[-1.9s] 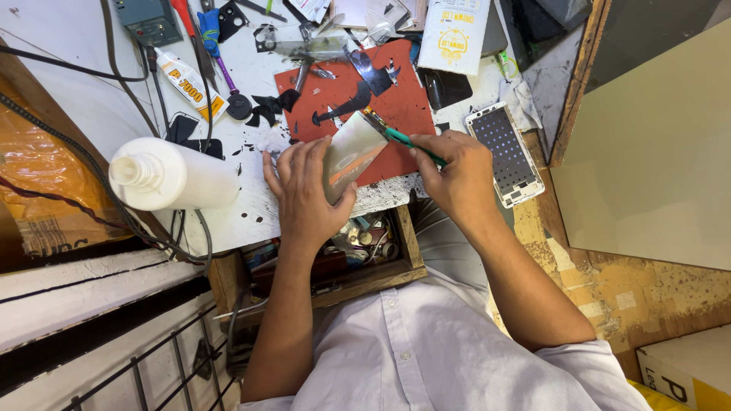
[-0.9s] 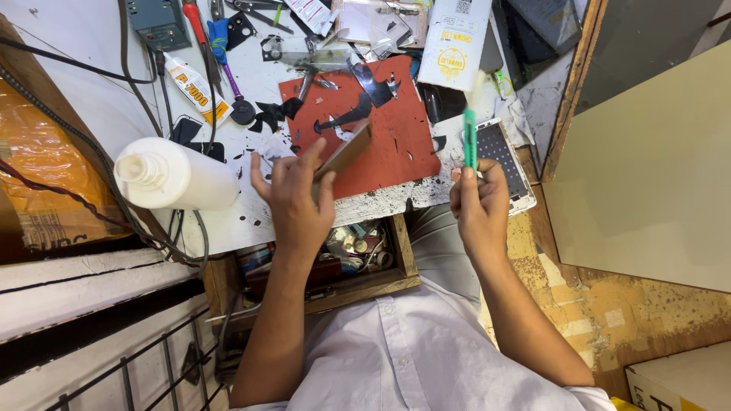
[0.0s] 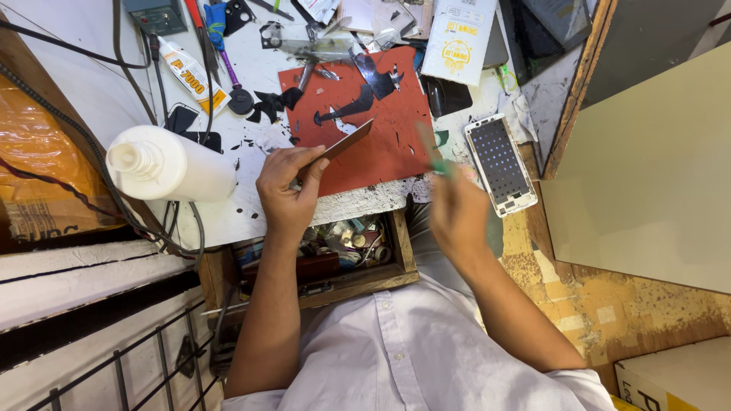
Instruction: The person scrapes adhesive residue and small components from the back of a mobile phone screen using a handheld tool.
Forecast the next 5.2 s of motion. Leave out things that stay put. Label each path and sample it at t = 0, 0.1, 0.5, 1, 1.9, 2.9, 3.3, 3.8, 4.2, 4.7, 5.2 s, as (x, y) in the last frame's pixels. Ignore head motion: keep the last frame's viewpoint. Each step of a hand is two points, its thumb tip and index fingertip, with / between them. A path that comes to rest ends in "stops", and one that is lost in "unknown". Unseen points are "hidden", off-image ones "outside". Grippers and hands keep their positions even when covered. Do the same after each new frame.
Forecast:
green utility knife: (437, 163) (413, 149) (404, 157) (437, 145) (436, 141) (490, 143) (462, 135) (397, 159) (424, 149) (468, 148) (447, 156)
left hand: (327, 160)/(321, 149) (329, 159)/(322, 148) (326, 160)/(321, 148) (327, 160)/(320, 148) (327, 159)/(318, 149) (326, 156)/(316, 147) (330, 158)/(319, 147) (330, 160)/(320, 151) (330, 159)/(320, 150) (316, 154)/(307, 142) (336, 160)/(315, 140)
right hand: (428, 173)/(434, 178) (427, 173)/(433, 179) (423, 180)/(425, 179) (445, 171)/(444, 173) (438, 174)/(438, 182) (454, 176)/(440, 176) (443, 171)/(429, 176) (407, 185)/(413, 196) (406, 183)/(413, 197) (444, 179)/(445, 168) (441, 182)/(439, 158)

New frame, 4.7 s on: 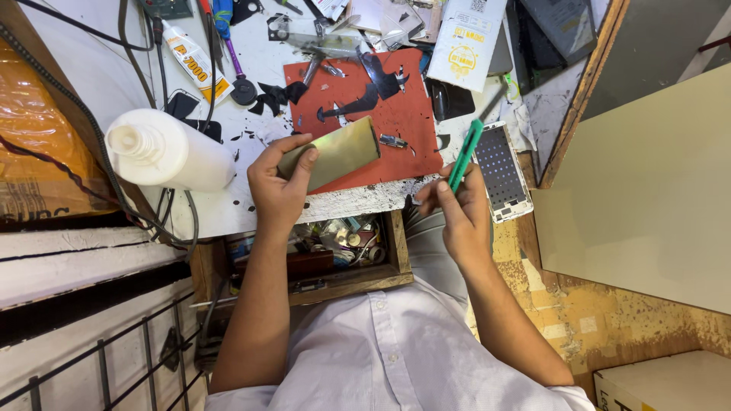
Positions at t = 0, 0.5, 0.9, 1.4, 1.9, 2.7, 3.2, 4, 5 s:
phone screen panel with silver back: (333, 154) (336, 157) (333, 163) (318, 150) (320, 151) (311, 146) (310, 154) (313, 155) (321, 152)
green utility knife: (466, 154) (444, 161) (452, 166) (436, 173) (420, 150) (401, 157) (354, 159) (347, 157) (362, 140)
left hand: (315, 151)/(306, 139) (335, 158)/(315, 137) (330, 196)/(312, 153) (291, 168)/(284, 160) (293, 172)/(287, 164) (288, 164)/(278, 148) (283, 159)/(275, 147) (285, 158)/(280, 147) (287, 163)/(284, 151)
right hand: (441, 183)/(442, 172) (438, 186)/(437, 162) (442, 192)/(445, 167) (445, 195)/(442, 191) (421, 180)/(422, 189) (402, 188)/(403, 193) (373, 184)/(364, 153) (362, 180)/(352, 155) (376, 161)/(368, 138)

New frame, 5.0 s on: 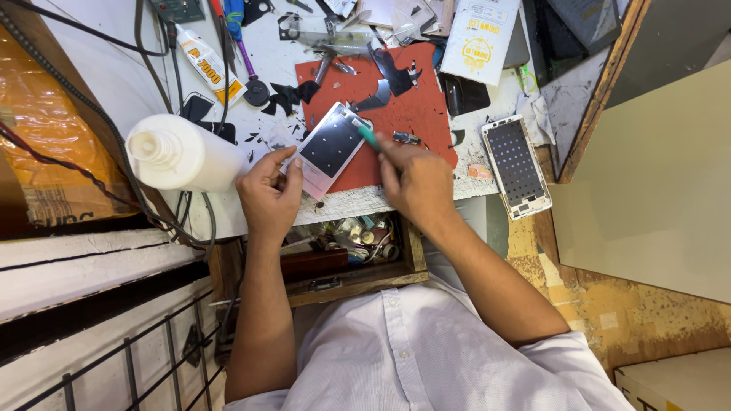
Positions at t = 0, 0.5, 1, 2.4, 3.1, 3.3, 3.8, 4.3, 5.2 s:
green utility knife: (370, 137) (396, 136) (391, 177) (382, 187) (397, 172) (393, 176) (380, 181) (382, 170) (383, 178)
left hand: (296, 161)/(293, 150) (296, 159)/(293, 147) (312, 173)/(306, 162) (338, 194)/(321, 164) (339, 211)/(322, 152) (338, 201)/(318, 152) (339, 199)/(309, 153) (334, 189)/(313, 158) (332, 193)/(322, 180)
right hand: (385, 158)/(376, 135) (404, 152)/(405, 125) (408, 187)/(396, 168) (393, 201)/(386, 190) (406, 184)/(404, 170) (402, 187)/(402, 172) (391, 189)/(386, 179) (393, 178)/(389, 167) (384, 184)/(391, 177)

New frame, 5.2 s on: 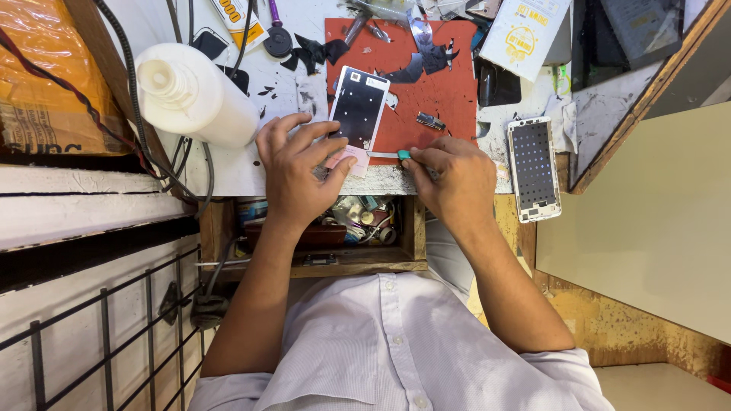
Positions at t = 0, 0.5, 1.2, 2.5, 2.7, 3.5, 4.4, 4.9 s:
phone screen panel with silver back: (356, 120) (358, 120) (358, 119) (358, 118) (357, 117) (358, 120) (359, 122) (321, 98)
green utility knife: (408, 155) (403, 151) (409, 154) (389, 162) (390, 156) (394, 162) (414, 149) (485, 164)
left hand: (351, 162)/(343, 146) (359, 166)/(344, 131) (358, 168)/(340, 120) (362, 166)/(337, 112) (363, 166)/(337, 109) (365, 170)/(340, 111) (376, 184)/(351, 128) (309, 143)/(308, 139)
right hand: (408, 161)/(415, 155) (402, 157)/(410, 153) (400, 157)/(421, 155) (385, 167)/(402, 168) (387, 160)/(400, 160) (391, 166)/(403, 167) (407, 150)/(421, 147) (477, 166)/(482, 153)

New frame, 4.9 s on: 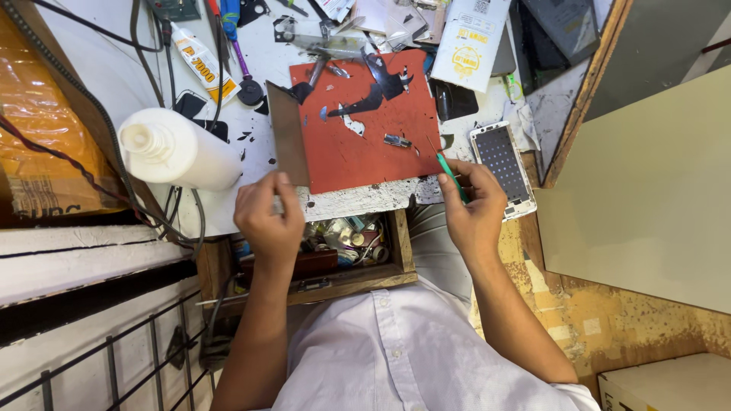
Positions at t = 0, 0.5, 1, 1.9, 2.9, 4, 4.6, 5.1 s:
phone screen panel with silver back: (288, 135) (345, 154) stops
green utility knife: (449, 172) (401, 180) (382, 165) (385, 154) (376, 163) (372, 177) (376, 160) (362, 167)
left hand: (282, 176)/(282, 172) (292, 175)/(286, 168) (294, 172)/(288, 169) stops
right hand: (441, 175)/(445, 163) (406, 188)/(406, 179) (389, 174)/(390, 170) (392, 164)/(393, 164) (384, 173)/(387, 171) (378, 178)/(382, 179) (384, 171)/(385, 174) (379, 167)/(378, 171)

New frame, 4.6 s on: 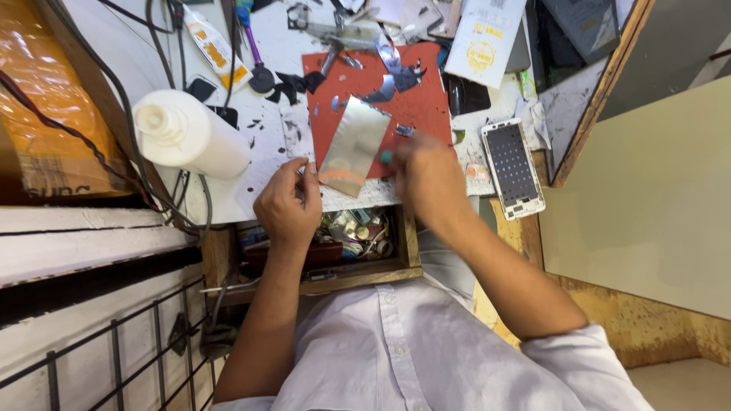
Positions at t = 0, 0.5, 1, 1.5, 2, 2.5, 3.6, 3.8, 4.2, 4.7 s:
green utility knife: (388, 158) (374, 164) (370, 165) (382, 148) (391, 144) (382, 181) (389, 184) (398, 160) (382, 181) (404, 150)
right hand: (396, 169)/(397, 172) (392, 165)/(390, 169) (383, 167)/(381, 169) (392, 150)/(390, 154) (403, 161)/(394, 164) (402, 184)/(397, 184) (401, 183)/(401, 186) (401, 170)/(404, 172) (392, 181)/(395, 181) (408, 161)/(408, 163)

